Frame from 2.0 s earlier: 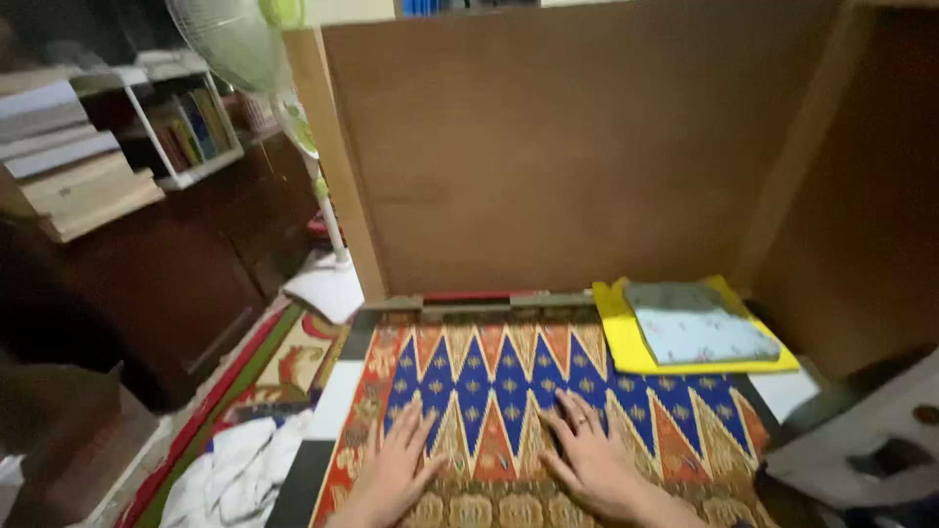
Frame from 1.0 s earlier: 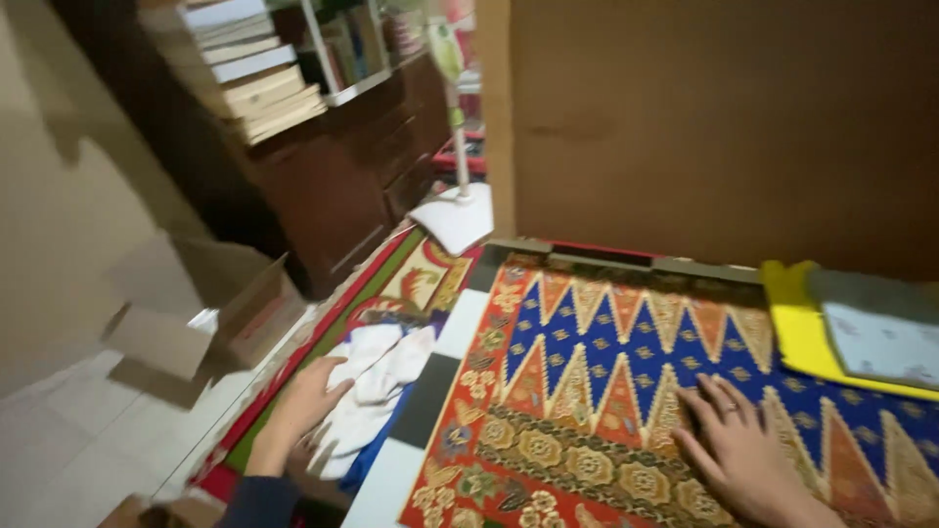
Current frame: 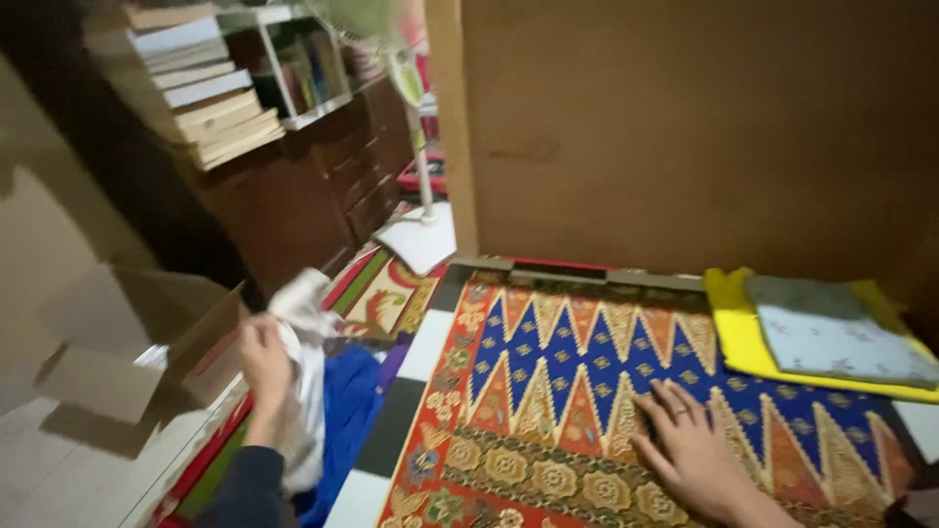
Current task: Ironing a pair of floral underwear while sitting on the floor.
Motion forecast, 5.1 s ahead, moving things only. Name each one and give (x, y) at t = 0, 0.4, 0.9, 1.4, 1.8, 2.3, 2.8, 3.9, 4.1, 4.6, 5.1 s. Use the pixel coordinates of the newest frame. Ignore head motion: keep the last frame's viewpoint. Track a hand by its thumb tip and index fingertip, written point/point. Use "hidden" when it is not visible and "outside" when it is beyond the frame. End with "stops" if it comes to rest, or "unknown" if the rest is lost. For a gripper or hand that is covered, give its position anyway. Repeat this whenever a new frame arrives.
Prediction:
white floral underwear: (301, 378) (567, 338) (597, 362) (595, 362) (595, 362) (595, 362) (592, 372) (722, 323) (690, 379) (753, 122) (664, 369)
left hand: (270, 321)/(270, 321) (562, 391)/(568, 383) (595, 368)/(590, 341) (592, 368)/(586, 341) (593, 366)/(580, 334) (590, 360)/(579, 331) (567, 317)/(546, 290) (424, 87)/(409, 119) (501, 150)/(487, 167) (471, 67)/(472, 47) (460, 411)/(460, 394)
right hand: (639, 437)/(641, 389) (634, 438)/(634, 396) (650, 438)/(668, 416) (647, 437)/(663, 412) (649, 438)/(667, 414) (643, 434)/(661, 414) (718, 363)/(721, 354) outside outside outside (842, 526)/(820, 495)

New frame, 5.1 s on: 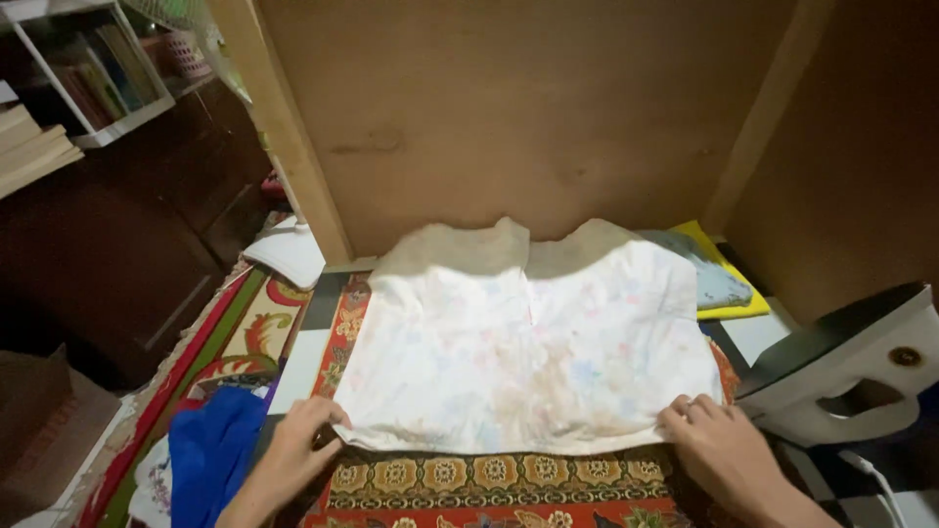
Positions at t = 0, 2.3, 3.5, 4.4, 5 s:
white floral underwear: (531, 340) (534, 399) (518, 378) stops
white and blue clothes iron: (851, 378) (851, 378) (475, 315) (413, 349) (375, 340)
left hand: (341, 439)/(337, 422) (363, 307)/(340, 311) (365, 335)/(355, 310) (335, 347)/(336, 323) (333, 345)/(332, 323)

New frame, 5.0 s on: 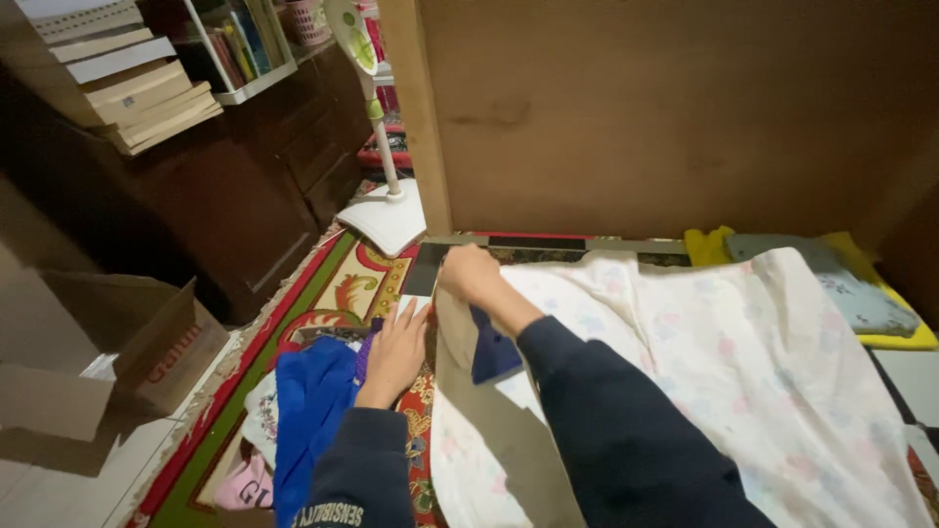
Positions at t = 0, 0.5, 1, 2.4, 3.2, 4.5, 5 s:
white and blue clothes iron: (474, 330) (511, 482) (606, 453) (615, 299) (579, 350) outside (527, 523)
left hand: (425, 328)/(425, 306) (422, 327)/(425, 306) (498, 350)/(481, 309) (509, 363)/(489, 320) (458, 344)/(452, 313) stops
right hand: (435, 273)/(456, 275) (468, 438)/(494, 409) (568, 375)/(593, 349) (610, 240)/(615, 234) (529, 318)/(519, 294) outside/(530, 491) outside/(424, 497)

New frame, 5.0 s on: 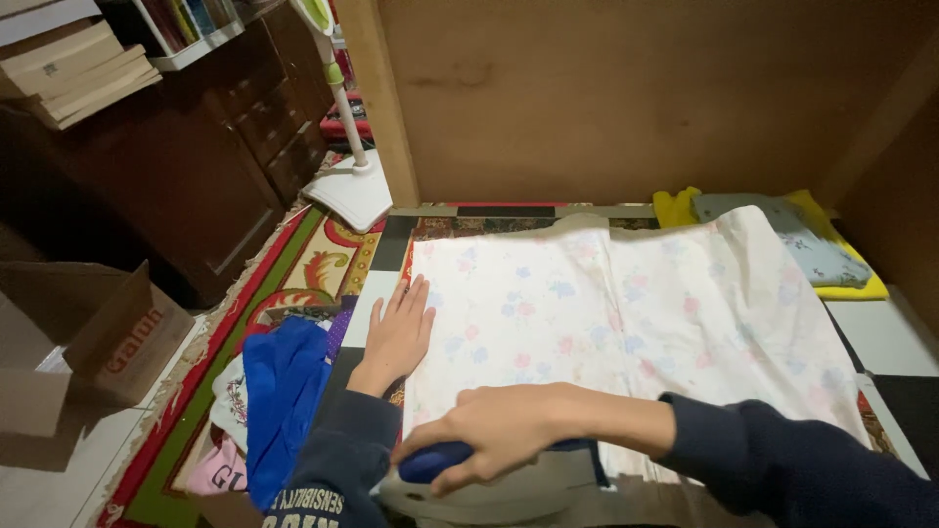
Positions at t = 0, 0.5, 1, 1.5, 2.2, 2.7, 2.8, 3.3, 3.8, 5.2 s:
white and blue clothes iron: (499, 481) (584, 493) (563, 333) (576, 454) (548, 285) (510, 279) (507, 290) (467, 289) (491, 445) (543, 370)
left hand: (430, 315)/(423, 283) (430, 313)/(423, 282) (429, 313)/(423, 282) (429, 313)/(423, 282) (430, 312)/(423, 280) (428, 313)/(420, 281) (428, 313)/(418, 281) (413, 305)/(401, 282) (374, 301)/(365, 282) (461, 326)/(444, 288)
right hand: (439, 496)/(397, 464) (537, 497)/(489, 457) (521, 289)/(527, 265) (518, 411)/(502, 375) (512, 231)/(525, 219) (478, 224)/(494, 213) (472, 236)/(487, 226) (428, 238)/(434, 223) (429, 413)/(412, 381) (489, 311)/(503, 291)

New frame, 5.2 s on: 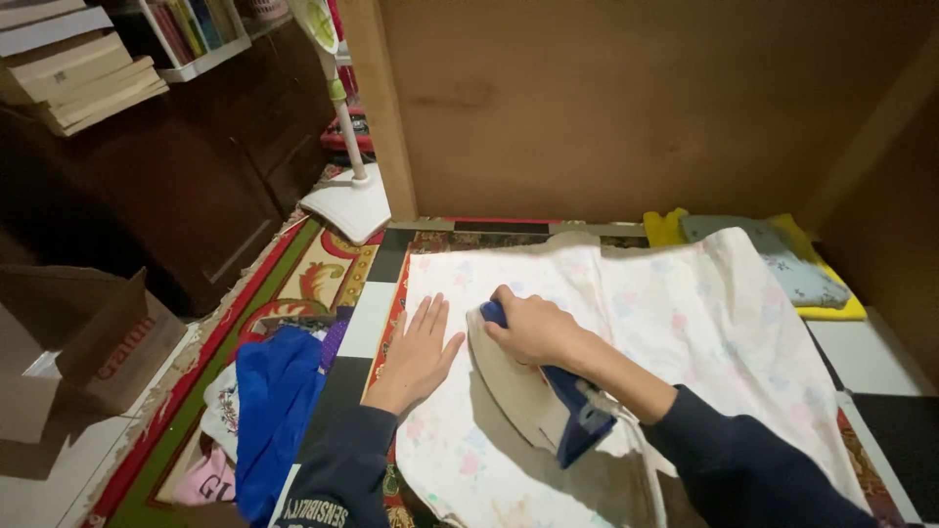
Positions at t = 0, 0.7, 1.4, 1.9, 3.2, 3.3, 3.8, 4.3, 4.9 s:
white and blue clothes iron: (540, 384) (501, 340) (488, 312) (521, 396) (468, 317) (464, 303) (457, 374) (539, 455) (543, 318)
left hand: (459, 340)/(442, 303) (448, 340)/(442, 304) (447, 339)/(439, 301) (440, 330)/(425, 298) (416, 317)/(411, 295) (402, 309)/(403, 293) (358, 295)/(371, 286) (423, 311)/(406, 286) (461, 335)/(439, 302)
right hand: (487, 325)/(501, 306) (479, 267)/(484, 249) (466, 239)/(480, 214) (474, 330)/(483, 299) (440, 255)/(446, 240) (432, 246)/(438, 229) (403, 311)/(410, 290) (531, 428)/(511, 382) (516, 255)/(528, 239)

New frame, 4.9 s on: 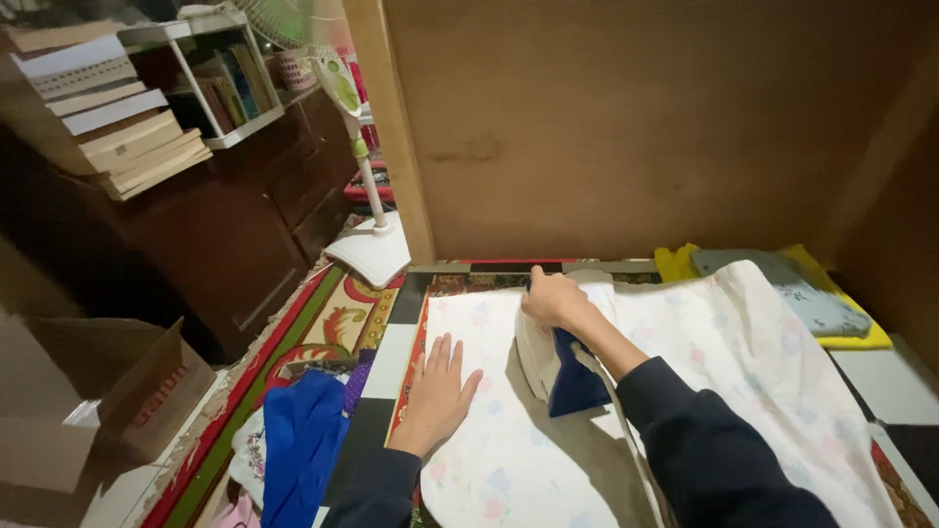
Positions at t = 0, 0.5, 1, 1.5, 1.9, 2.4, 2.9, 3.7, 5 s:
white and blue clothes iron: (558, 356) (576, 489) (543, 362) (562, 485) (563, 376) (564, 375) (517, 343) outside (595, 404)
left hand: (477, 374)/(455, 342) (477, 377)/(455, 344) (476, 378)/(455, 345) (474, 375)/(457, 344) (474, 375)/(456, 344) (444, 369)/(438, 339) (430, 365)/(425, 340) (407, 347)/(400, 332) (489, 391)/(466, 352)
right hand: (529, 296)/(540, 280) (538, 435)/(532, 397) (519, 303)/(526, 283) (526, 428)/(523, 390) (536, 311)/(545, 293) (533, 320)/(541, 299) (485, 289)/(498, 269) outside/(462, 498) (561, 327)/(567, 313)

